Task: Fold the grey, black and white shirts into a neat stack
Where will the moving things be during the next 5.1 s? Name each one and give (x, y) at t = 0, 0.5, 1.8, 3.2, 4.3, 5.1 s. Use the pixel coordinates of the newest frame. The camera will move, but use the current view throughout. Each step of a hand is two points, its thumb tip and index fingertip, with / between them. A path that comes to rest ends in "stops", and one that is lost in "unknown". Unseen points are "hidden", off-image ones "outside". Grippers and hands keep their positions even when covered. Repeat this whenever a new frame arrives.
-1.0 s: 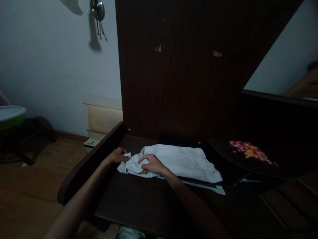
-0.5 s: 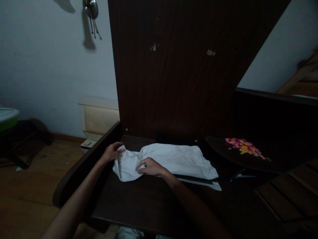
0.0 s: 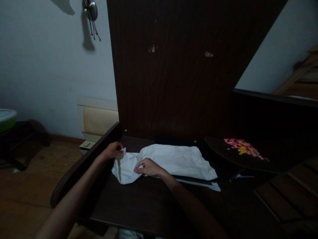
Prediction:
left hand: (122, 151)/(122, 151) (124, 149)/(126, 145) (121, 155)/(125, 155) (120, 142)/(122, 138) (123, 135)/(123, 137) (130, 146)/(133, 145)
right hand: (136, 172)/(134, 173) (132, 171)/(131, 172) (126, 176)/(124, 174) (128, 189)/(122, 178) (127, 160)/(125, 159) (129, 147)/(128, 148)

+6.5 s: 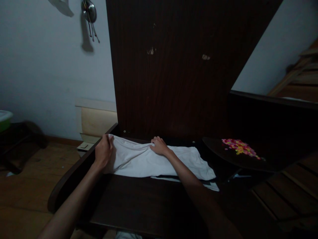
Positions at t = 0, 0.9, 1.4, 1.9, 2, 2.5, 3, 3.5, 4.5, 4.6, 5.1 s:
left hand: (112, 138)/(112, 138) (121, 147)/(122, 145) (119, 145)/(119, 143) (121, 146)/(119, 145) (121, 145)/(119, 145) (123, 146)/(124, 147) (130, 149)/(130, 149) (128, 147)/(130, 146) (146, 150)/(148, 150) (147, 150)/(147, 150) (149, 148)/(149, 148)
right hand: (150, 146)/(151, 146) (164, 156)/(159, 154) (167, 151)/(164, 148) (172, 148)/(172, 148) (172, 148)/(172, 148) (173, 148)/(171, 147) (167, 149)/(167, 149) (169, 145)/(168, 146) (160, 147)/(155, 144) (160, 146)/(155, 143) (162, 148)/(161, 145)

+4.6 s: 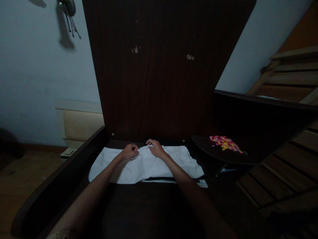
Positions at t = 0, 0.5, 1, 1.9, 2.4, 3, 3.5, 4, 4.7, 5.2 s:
left hand: (137, 153)/(137, 152) (139, 150)/(139, 150) (140, 145)/(138, 149) (128, 159)/(129, 154) (104, 171)/(106, 164) (94, 166)/(91, 160) (90, 175)/(95, 172) (111, 153)/(113, 151) (110, 150)/(113, 147) (123, 159)/(120, 152)
right hand: (150, 148)/(146, 145) (153, 149)/(151, 146) (156, 145)/(159, 146) (165, 144)/(170, 148) (166, 150)/(167, 145) stops

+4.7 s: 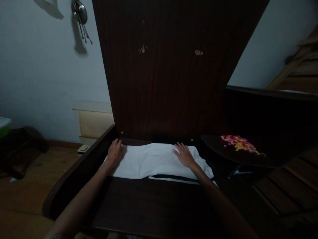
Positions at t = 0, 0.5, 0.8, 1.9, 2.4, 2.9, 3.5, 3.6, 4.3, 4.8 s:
left hand: (120, 147)/(122, 145) (131, 156)/(129, 149) (138, 159)/(135, 150) (146, 155)/(148, 151) (175, 146)/(176, 143) (184, 147)/(184, 145) (191, 146)/(190, 146) (192, 147)/(190, 146) (195, 146)/(194, 145) (196, 147)/(195, 147)
right hand: (173, 151)/(174, 145) (174, 151)/(174, 145) (174, 150)/(175, 144) (204, 163)/(202, 162) (196, 150)/(194, 149) (193, 145)/(192, 143) (196, 142)/(196, 144) (195, 142)/(196, 144) (200, 159)/(203, 156) (205, 169)/(208, 160)

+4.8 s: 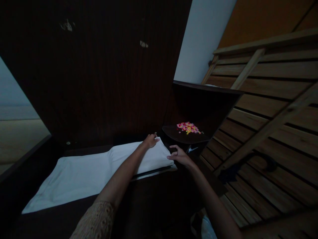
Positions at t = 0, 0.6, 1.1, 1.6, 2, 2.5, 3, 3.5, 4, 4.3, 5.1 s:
left hand: (159, 139)/(158, 140) (156, 139)/(151, 141) (151, 146)/(146, 143) (143, 147)/(142, 144) (140, 147)/(137, 146) (137, 148)/(140, 144) (136, 153)/(139, 151) (142, 142)/(139, 144) (141, 143)/(138, 144) (139, 143)/(138, 144) (151, 141)/(150, 142)
right hand: (167, 158)/(169, 149) (169, 160)/(171, 154) (156, 147)/(153, 142) (150, 146)/(152, 144) (152, 144)/(155, 141) (156, 145)/(153, 137) (155, 149)/(151, 149) (155, 142)/(155, 140) (156, 144)/(157, 144) (160, 144)/(163, 145) (167, 156)/(169, 149)

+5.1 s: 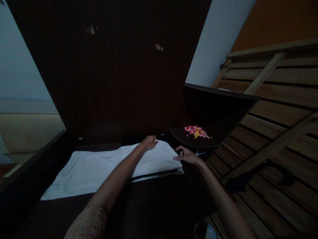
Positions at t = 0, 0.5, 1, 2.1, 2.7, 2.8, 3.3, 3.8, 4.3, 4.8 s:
left hand: (158, 142)/(157, 143) (160, 143)/(161, 142) (159, 137)/(159, 138) (149, 143)/(148, 143) (149, 147)/(146, 144) (149, 146)/(148, 143) (146, 149)/(150, 146) (145, 166)/(153, 167) (142, 153)/(145, 150) (144, 144)/(142, 138)
right hand: (174, 159)/(176, 152) (171, 129)/(161, 138) unknown

